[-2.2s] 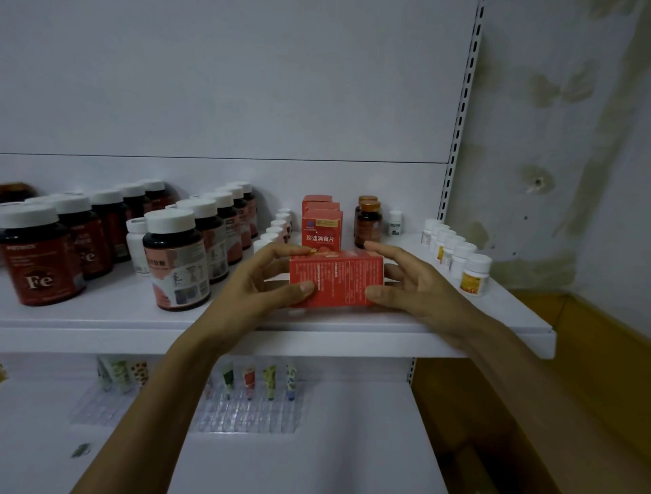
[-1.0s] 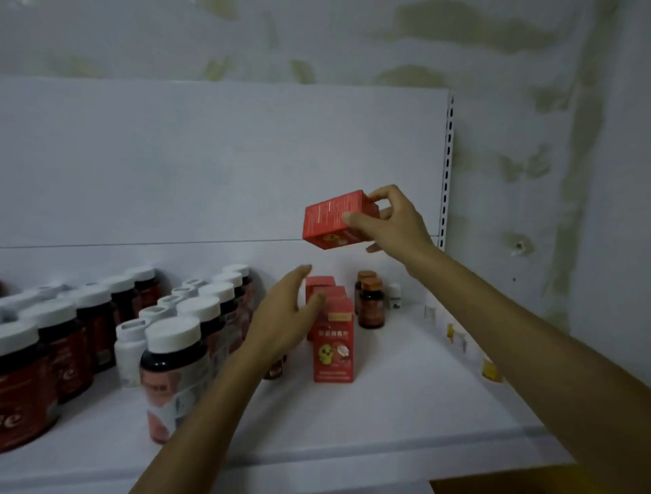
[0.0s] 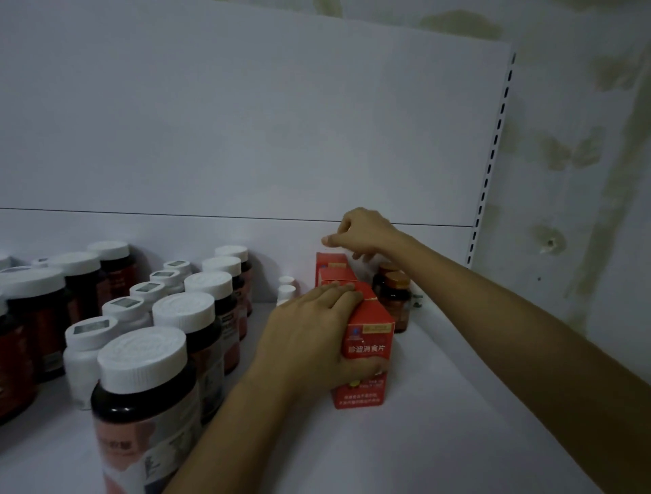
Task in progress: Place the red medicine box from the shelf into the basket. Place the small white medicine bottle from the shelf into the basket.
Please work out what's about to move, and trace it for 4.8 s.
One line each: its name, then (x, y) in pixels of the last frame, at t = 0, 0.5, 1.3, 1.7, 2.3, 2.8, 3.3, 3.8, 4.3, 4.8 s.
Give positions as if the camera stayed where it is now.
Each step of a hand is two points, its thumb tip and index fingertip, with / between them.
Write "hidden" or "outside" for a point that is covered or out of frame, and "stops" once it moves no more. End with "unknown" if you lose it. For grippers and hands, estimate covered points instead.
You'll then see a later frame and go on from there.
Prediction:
small white bottle with maroon label: (297, 412) (297, 412) (297, 412) (272, 379) (301, 444) (301, 460) (292, 474) (293, 473) (296, 474) (289, 465)
left hand: (392, 354)/(374, 270) (387, 352)/(372, 273) outside outside outside/(283, 485) (290, 472)/(294, 437) (262, 442)/(293, 447) (279, 459)/(286, 449) (298, 491)/(288, 432) (291, 474)/(286, 444)
right hand: (321, 239)/(341, 242) (378, 260)/(371, 263) (294, 440)/(301, 388) (262, 378)/(269, 334) (308, 434)/(331, 407) (344, 395)/(318, 416) (315, 423)/(313, 444) (318, 409)/(314, 433) (326, 403)/(310, 429) (323, 410)/(313, 429)

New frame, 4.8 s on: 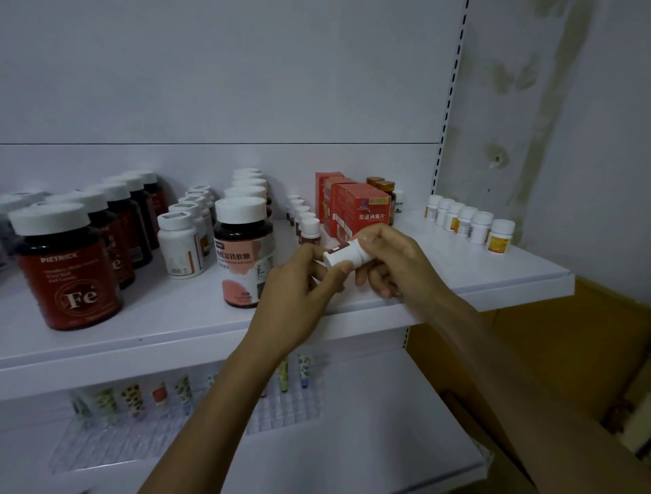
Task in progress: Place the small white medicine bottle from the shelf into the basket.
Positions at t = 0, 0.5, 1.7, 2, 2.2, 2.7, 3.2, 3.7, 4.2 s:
small white bottle with maroon label: (348, 255) (316, 241) stops
small white bottle with maroon label: (310, 232) (310, 232) (357, 254) (357, 263) (356, 264) (358, 268) (358, 275) (361, 276) (343, 262)
left hand: (349, 261)/(340, 255) (343, 277)/(328, 303) (360, 270)/(341, 248) (364, 277)/(342, 239) (364, 273)/(347, 249) (368, 283)/(348, 258) (373, 291)/(350, 267) (367, 300)/(343, 289) (360, 317)/(332, 291)
right hand: (361, 231)/(353, 248) (303, 230)/(319, 230) (369, 235)/(356, 238) (365, 242)/(366, 255) (363, 238)/(364, 254) (362, 240)/(373, 256) (360, 244)/(372, 258) (355, 253)/(368, 254) (324, 260)/(341, 242)

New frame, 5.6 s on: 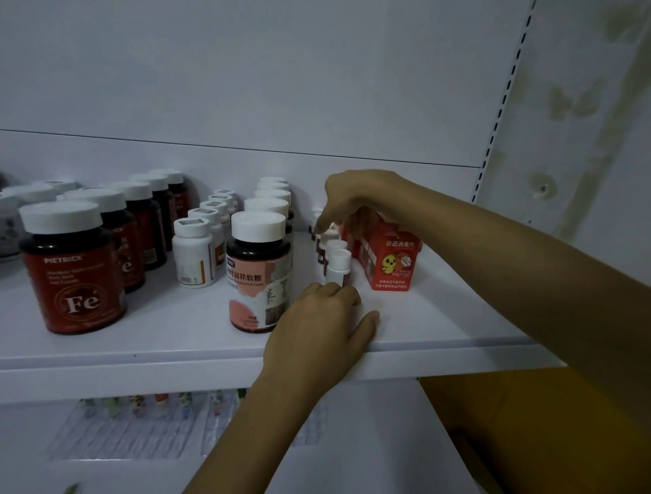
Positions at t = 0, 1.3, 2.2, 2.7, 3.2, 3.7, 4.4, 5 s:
small white bottle with maroon label: (329, 237) (383, 299) (382, 306) (387, 198) (335, 231) hidden hidden (354, 239)
small white bottle with maroon label: (325, 228) (325, 228) (325, 228) (325, 228) hidden hidden (326, 192) (396, 285)
left hand: (380, 302)/(364, 290) (372, 324)/(370, 283) (374, 326)/(375, 292) (373, 275)/(369, 245) (375, 288)/(360, 257) (375, 285)/(361, 251) (374, 288)/(353, 237) (397, 297)/(395, 280)
right hand: (315, 230)/(342, 223) (397, 303)/(386, 284) (398, 312)/(393, 285) (395, 196)/(394, 178) (323, 223)/(341, 210) (315, 236)/(338, 226) (334, 187)/(326, 167) (408, 272)/(402, 271)

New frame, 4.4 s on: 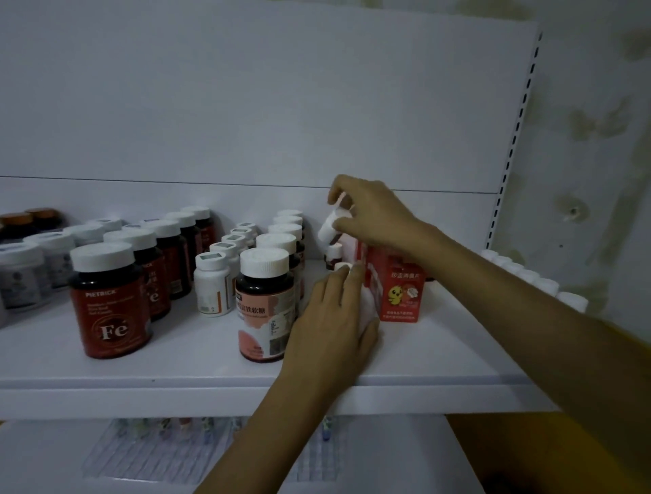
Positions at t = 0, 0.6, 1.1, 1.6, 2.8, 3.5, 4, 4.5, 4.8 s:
small white bottle with maroon label: (334, 226) (407, 320) (406, 312) (404, 309) (339, 251) (339, 258) stops
left hand: (377, 320)/(357, 269) (399, 329)/(397, 312) (397, 329)/(394, 313) (390, 313)/(389, 312) (390, 309)/(362, 255) stops
right hand: (340, 221)/(333, 203) (410, 304)/(405, 303) (412, 301)/(406, 301) (410, 306)/(405, 301) (331, 245)/(343, 238) (325, 255)/(342, 251) (328, 267)/(343, 258) (320, 240)/(338, 232) (329, 248)/(337, 237)

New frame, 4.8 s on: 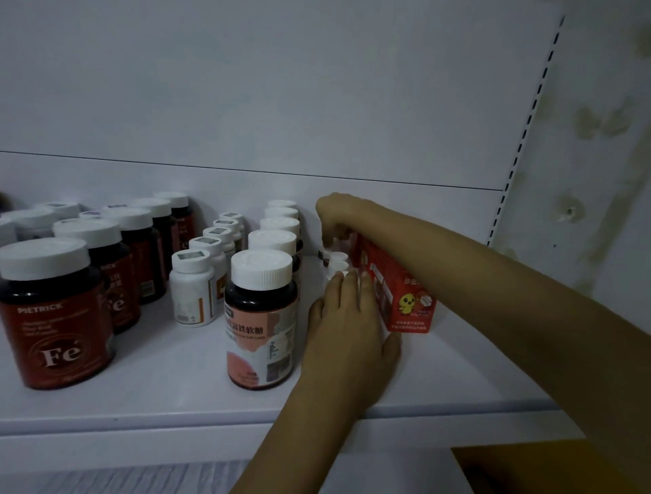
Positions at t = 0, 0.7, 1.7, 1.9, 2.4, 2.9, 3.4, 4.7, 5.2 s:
small white bottle with maroon label: (332, 247) (440, 292) (454, 337) (451, 337) (447, 341) (438, 341) outside hidden outside
left hand: (401, 319)/(365, 256) (433, 326)/(397, 265) (454, 352)/(434, 331) (445, 354)/(431, 328) (433, 355)/(428, 326) (441, 360)/(440, 324) outside unknown
right hand: (327, 245)/(336, 234) (461, 289)/(481, 281) (441, 336)/(434, 316) (443, 335)/(436, 314) (448, 347)/(436, 314) (436, 360)/(430, 319) outside unknown

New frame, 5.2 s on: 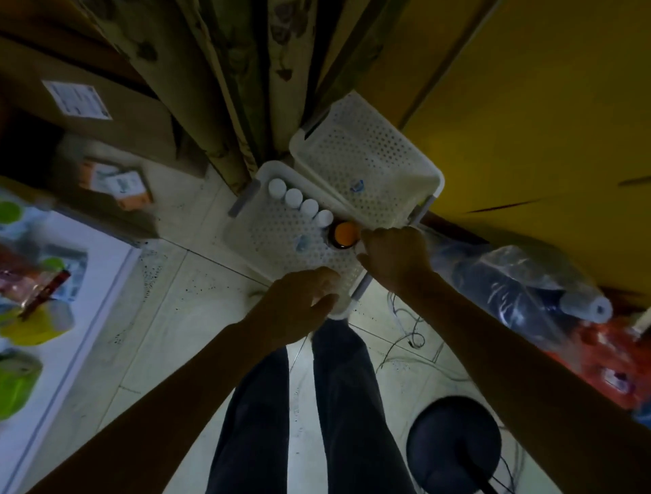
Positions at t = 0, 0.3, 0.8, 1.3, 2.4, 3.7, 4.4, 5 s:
left hand: (335, 293)/(337, 281) (351, 263)/(338, 243) (293, 294)/(268, 227) unknown
right hand: (359, 259)/(374, 252) (378, 270)/(383, 263) (326, 279)/(326, 226) unknown

